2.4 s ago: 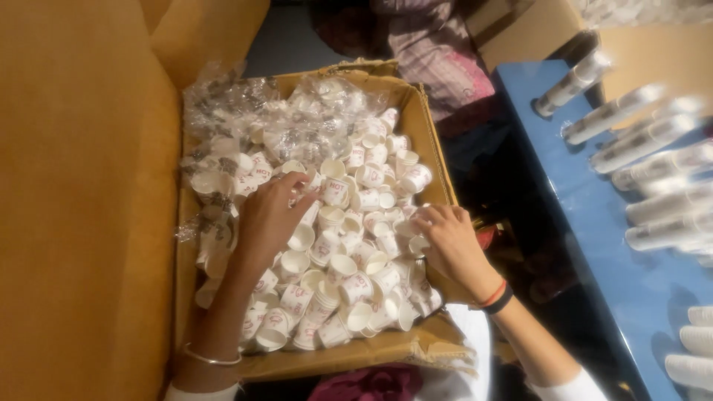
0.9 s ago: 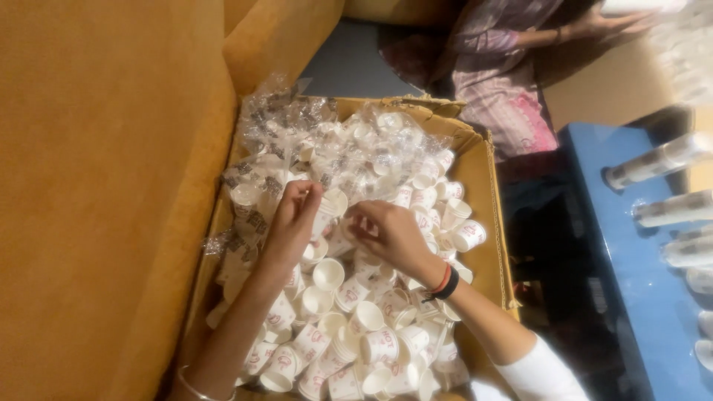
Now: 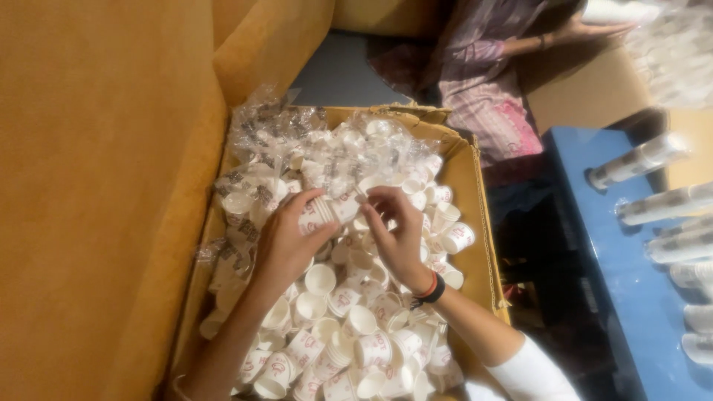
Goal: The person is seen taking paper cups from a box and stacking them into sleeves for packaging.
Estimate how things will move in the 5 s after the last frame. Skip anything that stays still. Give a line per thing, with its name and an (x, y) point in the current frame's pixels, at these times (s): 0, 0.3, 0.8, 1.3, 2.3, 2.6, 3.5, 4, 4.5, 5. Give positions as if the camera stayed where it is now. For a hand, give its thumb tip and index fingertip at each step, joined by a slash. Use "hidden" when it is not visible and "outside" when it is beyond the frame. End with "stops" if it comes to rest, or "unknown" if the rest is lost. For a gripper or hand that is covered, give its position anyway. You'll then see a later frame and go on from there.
tall stack of white paper cups: (320, 214) (326, 214) (277, 194) (292, 196) (312, 212) (306, 209) (320, 222) (316, 224) (333, 224) (324, 214)
left hand: (332, 223)/(316, 189) (342, 229)/(328, 194) (290, 192)/(280, 163) (308, 199)/(288, 164) (336, 222)/(323, 192) (327, 210)/(309, 183) (335, 238)/(315, 201) (331, 242)/(311, 204) (342, 252)/(324, 214) (335, 233)/(314, 189)
right hand: (364, 207)/(368, 193) (364, 211)/(369, 194) (320, 251)/(308, 240) (331, 228)/(325, 216) (374, 198)/(363, 202) (382, 206)/(365, 201) (357, 229)/(349, 223) (384, 210)/(368, 210) (379, 218)/(359, 184) (366, 217)/(358, 208)

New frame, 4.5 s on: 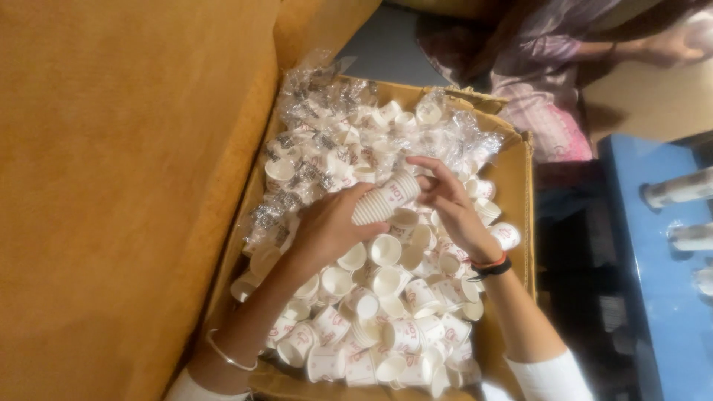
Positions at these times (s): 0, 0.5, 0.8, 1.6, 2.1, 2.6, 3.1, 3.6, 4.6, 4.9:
tall stack of white paper cups: (377, 203) (370, 192) (363, 178) (359, 178) (363, 197) (385, 200) (381, 199) (426, 170) (437, 168) (444, 165)
short stack of white paper cups: hidden hidden hidden (382, 278) (436, 198) hidden hidden hidden hidden hidden
clear plastic sleeve: (273, 212) (273, 212) (273, 212) (273, 212) (273, 212) (273, 212) (273, 212) (311, 177) (370, 212) (389, 218)
left hand: (384, 233)/(368, 191) (380, 213)/(363, 164) (377, 199)/(356, 153) (375, 195)/(354, 142) (362, 217)/(371, 170) (378, 238)/(386, 189) (388, 220)/(376, 173) (330, 176)/(324, 164) (374, 205)/(365, 183) (380, 257)/(369, 247)
right hand: (425, 203)/(410, 165) (413, 201)/(406, 190) (394, 228)/(389, 219) (388, 267)/(367, 258) (436, 184)/(429, 182) (422, 191)/(418, 163) (357, 256)/(412, 157) (391, 216)/(467, 138) (399, 205)/(490, 140) (404, 201)/(499, 144)

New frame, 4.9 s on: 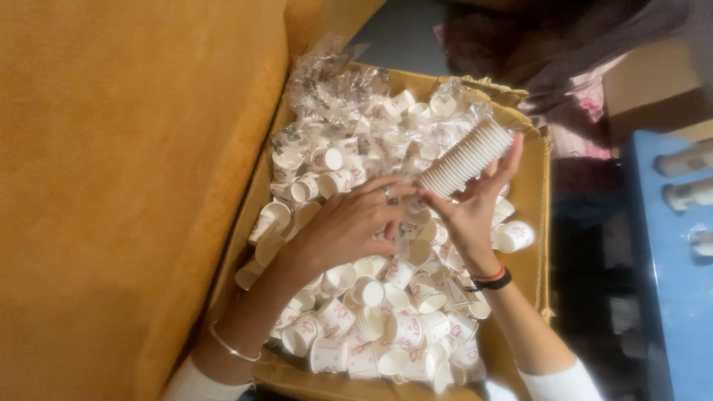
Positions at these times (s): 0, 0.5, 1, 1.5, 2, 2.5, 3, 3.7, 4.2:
tall stack of white paper cups: (463, 159) (488, 158) (488, 159) (498, 158) (491, 159) (485, 161) (486, 165) (483, 209) (491, 198)
clear plastic sleeve: (405, 212) (410, 196) (405, 201) (404, 184) (394, 177) (396, 178) (402, 181) (402, 176) (395, 179)
left hand: (392, 251)/(381, 240) (404, 275)/(429, 245) (383, 252)/(385, 251) (390, 207)/(397, 194) (395, 191)/(376, 183) (374, 183)/(369, 178) (375, 191)/(381, 193) (370, 206)/(394, 189) (364, 194)/(378, 197)
right hand: (419, 195)/(523, 139) (433, 189)/(551, 157) (433, 186)/(552, 157) (444, 185)/(565, 167) (432, 189)/(552, 167) (428, 193)/(545, 167) (428, 198)/(550, 181) (422, 215)/(538, 216) (430, 208)/(566, 234)

